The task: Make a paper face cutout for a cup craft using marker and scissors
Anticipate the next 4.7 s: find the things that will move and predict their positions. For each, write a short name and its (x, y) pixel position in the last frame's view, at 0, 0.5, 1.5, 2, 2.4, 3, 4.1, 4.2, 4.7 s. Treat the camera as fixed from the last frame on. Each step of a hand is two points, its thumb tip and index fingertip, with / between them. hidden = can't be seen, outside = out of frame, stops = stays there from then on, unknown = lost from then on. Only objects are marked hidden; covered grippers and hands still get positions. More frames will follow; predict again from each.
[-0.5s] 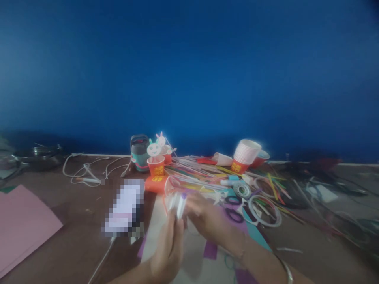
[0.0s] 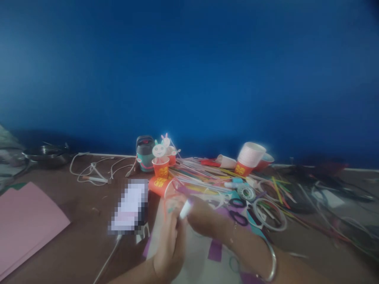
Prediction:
white marker with purple end: (186, 208) (187, 196) (179, 214) stops
white marker with teal end: hidden hidden (219, 182) (224, 208) (215, 210) (212, 214) stops
left hand: (183, 224)/(183, 206) (179, 219)/(186, 193) (196, 234)/(194, 216) (203, 251)/(204, 243) (201, 251)/(204, 237) (198, 250)/(204, 238) (200, 252)/(205, 239) stops
right hand: (184, 212)/(176, 213) (196, 199)/(192, 199) (218, 189)/(206, 182) (211, 195)/(207, 207) (201, 207)/(208, 212) (200, 211)/(206, 219) stops

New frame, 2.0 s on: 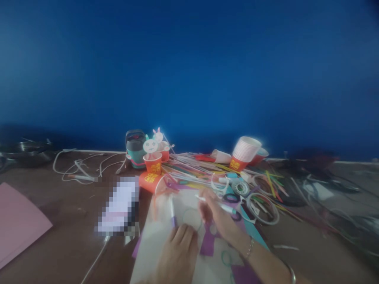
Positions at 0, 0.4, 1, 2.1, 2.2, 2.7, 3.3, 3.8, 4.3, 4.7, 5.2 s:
white marker with teal end: (218, 205) (209, 207) (206, 211) stops
right hand: (204, 192)/(200, 204) (195, 203)/(201, 209) (194, 208)/(199, 216) (192, 210)/(198, 216) (192, 210)/(198, 216) (192, 210)/(199, 215) (193, 209)/(199, 215) (195, 208)/(200, 213) stops

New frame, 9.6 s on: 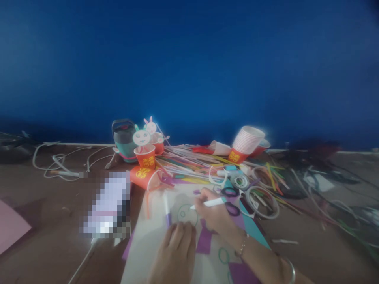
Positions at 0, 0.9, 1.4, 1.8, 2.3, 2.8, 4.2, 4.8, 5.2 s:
white marker with teal end: (208, 204) (211, 205) (210, 205) (209, 205) (207, 204) (215, 195) (208, 200) stops
right hand: (195, 199)/(202, 206) (199, 203)/(205, 207) (198, 204)/(205, 208) (197, 203)/(204, 208) (194, 201)/(202, 208) (201, 188)/(206, 199) (194, 198)/(203, 204) stops

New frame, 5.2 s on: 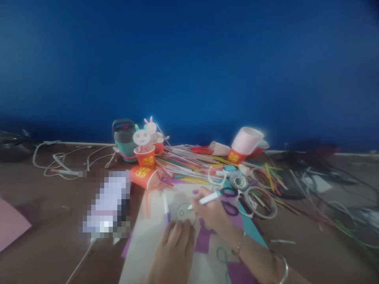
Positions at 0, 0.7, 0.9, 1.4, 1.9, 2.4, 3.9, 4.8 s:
white marker with teal end: (205, 200) (212, 195) (214, 193) (203, 206) (199, 207) (198, 207) (211, 199) (208, 208)
right hand: (192, 198)/(199, 204) (198, 191)/(205, 199) (200, 187)/(203, 196) (188, 203)/(196, 208) (186, 205)/(193, 210) (185, 205)/(193, 210) (195, 194)/(200, 203) (195, 207)/(202, 211)

